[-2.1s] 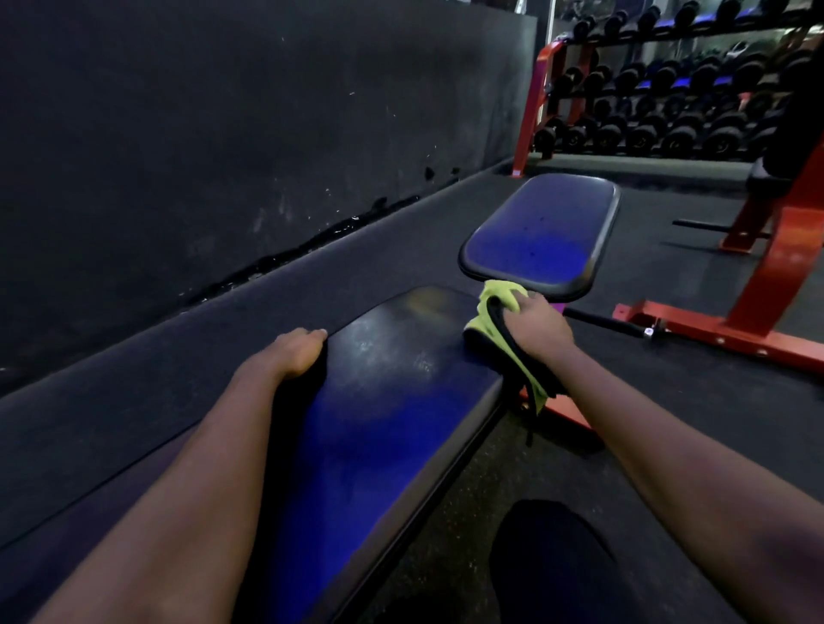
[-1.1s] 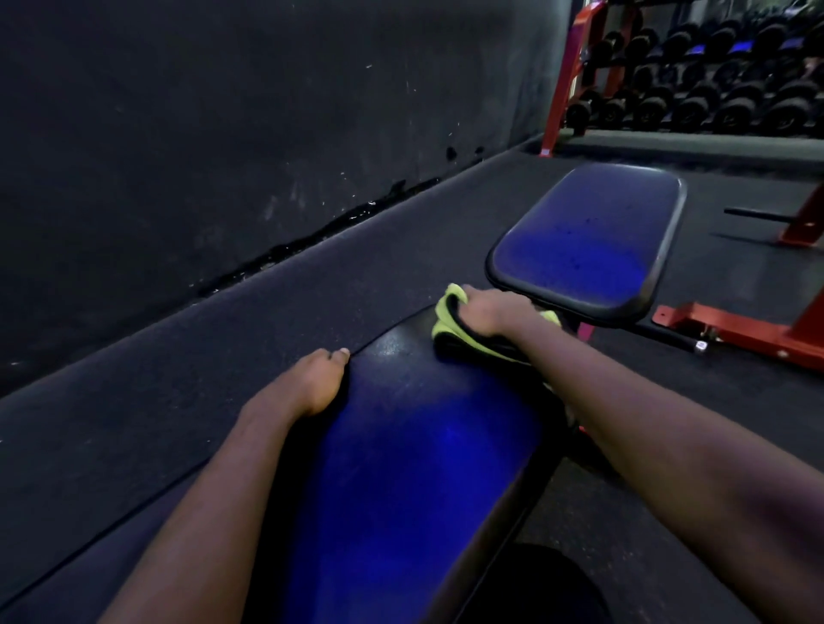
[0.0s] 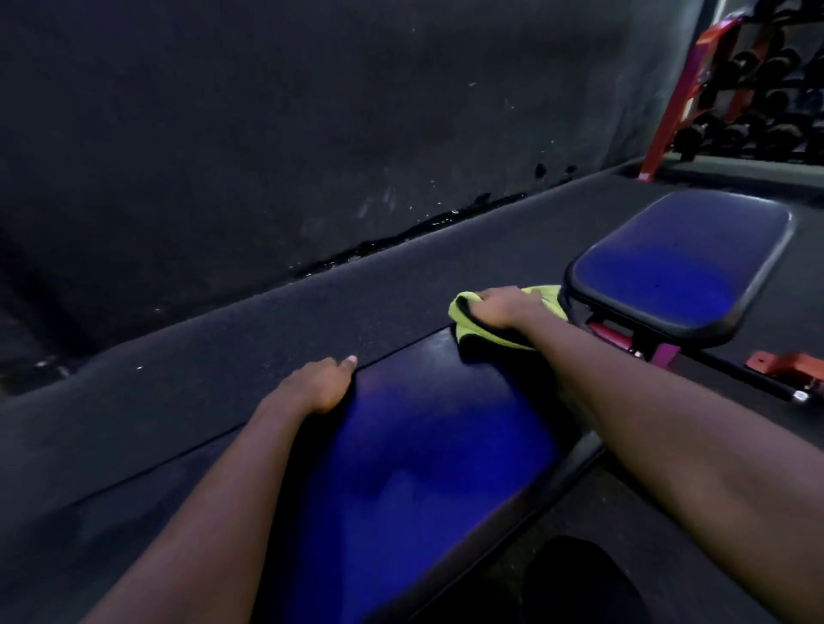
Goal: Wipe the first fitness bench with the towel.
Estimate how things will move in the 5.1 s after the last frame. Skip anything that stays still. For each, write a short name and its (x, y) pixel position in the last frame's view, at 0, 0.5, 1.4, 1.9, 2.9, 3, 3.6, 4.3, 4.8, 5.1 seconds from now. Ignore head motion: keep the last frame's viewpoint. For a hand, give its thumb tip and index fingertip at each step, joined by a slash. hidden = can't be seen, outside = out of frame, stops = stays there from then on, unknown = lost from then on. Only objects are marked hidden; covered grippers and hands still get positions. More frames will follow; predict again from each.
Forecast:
yellow-green towel with black trim: (502, 322) (455, 325) (409, 350) (327, 392) (174, 463) (122, 488) outside outside outside outside
left hand: (351, 355)/(330, 367) (345, 355)/(331, 361) (211, 411)/(194, 426) (26, 489)/(30, 493) outside outside outside unknown
right hand: (462, 298)/(470, 299) (411, 316)/(434, 309) (357, 343)/(379, 330) (267, 381)/(300, 370) (73, 469)/(136, 438) outside/(75, 472) outside outside outside outside

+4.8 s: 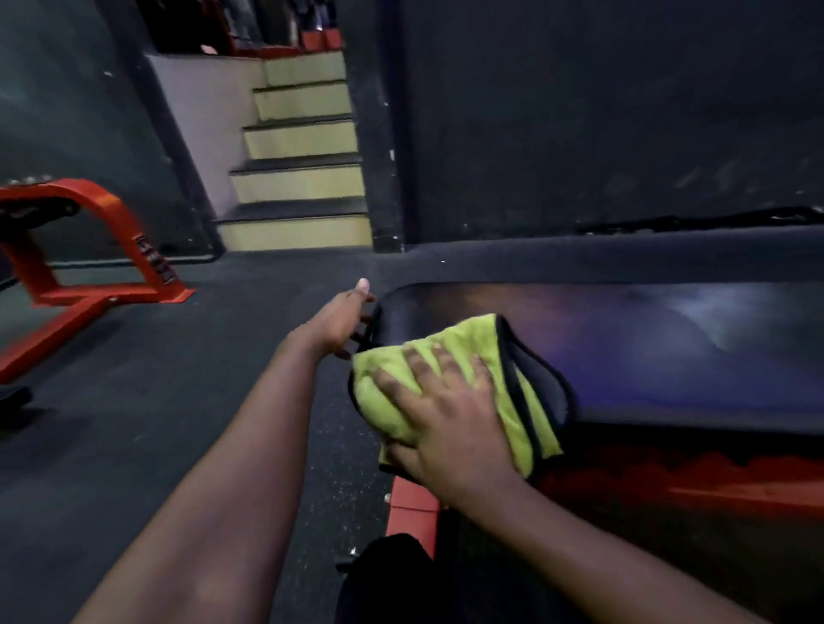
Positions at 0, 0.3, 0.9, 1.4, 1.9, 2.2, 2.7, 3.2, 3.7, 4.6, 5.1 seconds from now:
yellow-green towel with black trim: (457, 391) (501, 408) (556, 433) (738, 448) outside outside outside outside outside outside outside
left hand: (363, 277)/(377, 303) (377, 285)/(384, 294) (386, 288)/(378, 302) (592, 285)/(573, 291) (672, 284)/(643, 283) (730, 283)/(695, 282) outside outside outside outside outside
right hand: (388, 451)/(382, 374) (406, 397)/(440, 366) (476, 395)/(501, 372) (659, 385)/(678, 373) outside outside outside outside outside outside outside

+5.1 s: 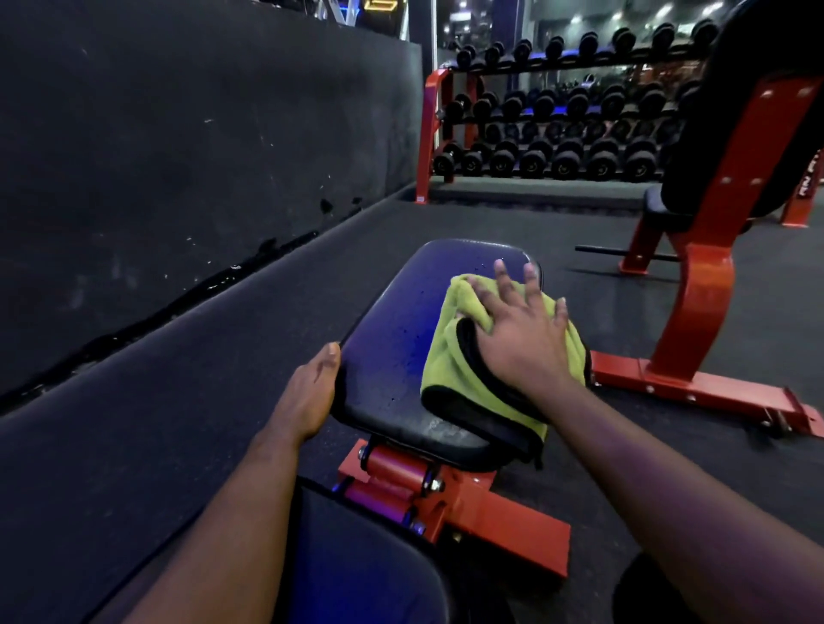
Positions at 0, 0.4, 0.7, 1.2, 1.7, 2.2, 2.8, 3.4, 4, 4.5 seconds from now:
yellow-green towel with black trim: (500, 363) (501, 342) (498, 372) (503, 350) (509, 319) (507, 294) (475, 273) (451, 285) (438, 389) (492, 402)
left hand: (335, 344)/(356, 353) (335, 343)/(350, 365) (337, 341)/(352, 361) (335, 340)/(350, 358) (336, 337)/(348, 366) (333, 337)/(354, 359) (325, 327)/(351, 339) (300, 324)/(336, 347) (263, 327)/(310, 358) (313, 334)/(341, 345)
right hand: (463, 310)/(474, 276) (461, 291)/(474, 256) (431, 398)/(462, 305) (473, 307)/(487, 272) (479, 278)/(496, 250) (468, 266)/(475, 231) (433, 253)/(440, 225) (395, 281)/(402, 253) (381, 401)/(360, 353) (439, 402)/(434, 350)

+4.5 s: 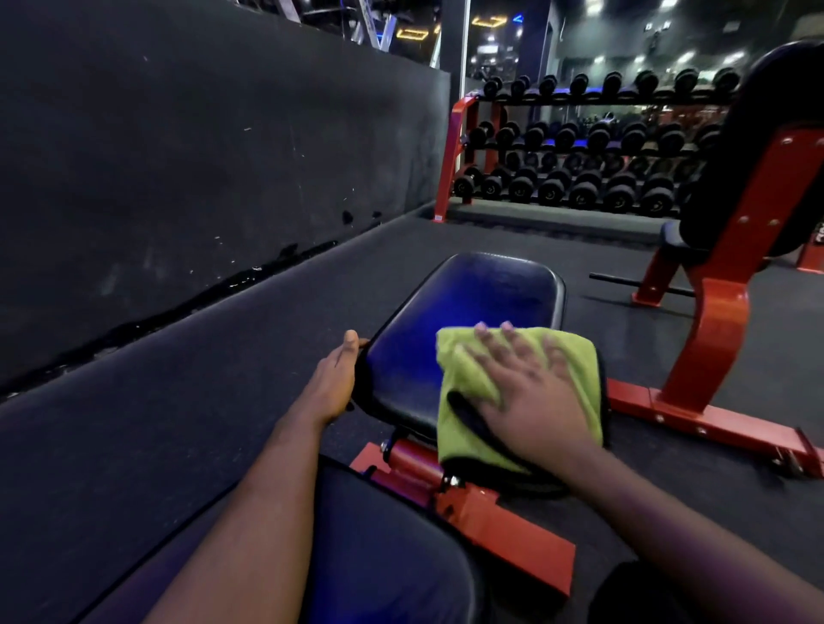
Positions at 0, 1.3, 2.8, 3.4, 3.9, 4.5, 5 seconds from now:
yellow-green towel with black trim: (518, 404) (437, 367) (518, 381) (520, 356) (521, 281) (484, 265) (464, 271)
left hand: (352, 327)/(372, 342) (331, 310)/(364, 331) (374, 326)/(392, 340) (373, 328)/(391, 343) (376, 329)/(392, 344) (374, 327)/(390, 342) (337, 329)/(341, 369)
right hand: (468, 398)/(463, 352) (375, 376)/(370, 330) (540, 319)/(581, 332) (529, 305)/(584, 294) (488, 243)/(511, 248) (443, 247)/(461, 246) (409, 276)/(427, 270)

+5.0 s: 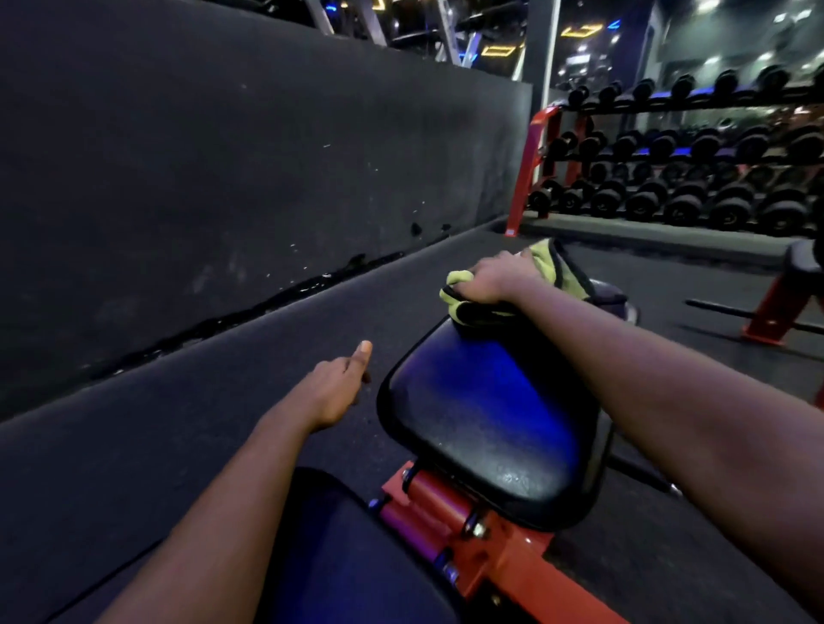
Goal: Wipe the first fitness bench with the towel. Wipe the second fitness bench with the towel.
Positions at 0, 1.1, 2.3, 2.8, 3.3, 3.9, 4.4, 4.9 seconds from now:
yellow-green towel with black trim: (515, 286) (474, 429) (523, 443) (565, 318) (593, 220) outside outside outside
left hand: (365, 339)/(370, 382) (314, 441)/(303, 464) (394, 361)/(400, 384) (402, 334)/(399, 369) (520, 195)/(557, 155) outside outside outside
right hand: (451, 288)/(475, 283) (424, 497)/(394, 458) (450, 427)/(457, 367) (486, 308)/(493, 274) (598, 161)/(588, 143) outside outside outside

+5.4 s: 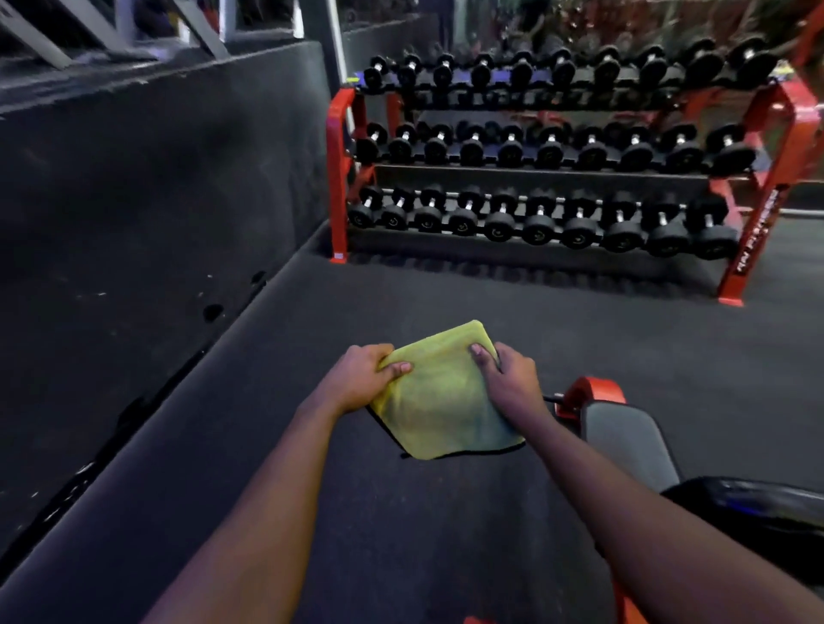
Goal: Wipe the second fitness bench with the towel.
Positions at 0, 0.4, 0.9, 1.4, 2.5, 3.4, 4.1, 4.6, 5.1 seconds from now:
yellow-green towel with black trim: (442, 392) (459, 309) (510, 281) (540, 306) (612, 403) (611, 412) (605, 409) (627, 415) (638, 425)
left hand: (408, 364)/(384, 379) (441, 281)/(423, 290) (508, 255)/(493, 257) (550, 282)/(551, 282) (629, 391)/(627, 392) (622, 395)/(622, 403) stops
right hand: (475, 346)/(494, 375) (492, 285)/(502, 308) (550, 266)/(547, 293) (564, 320)/(551, 332) (627, 399)/(637, 422) (614, 393)/(636, 405) (602, 390)/(624, 400) (634, 393)/(655, 408) (651, 402)/(669, 418)

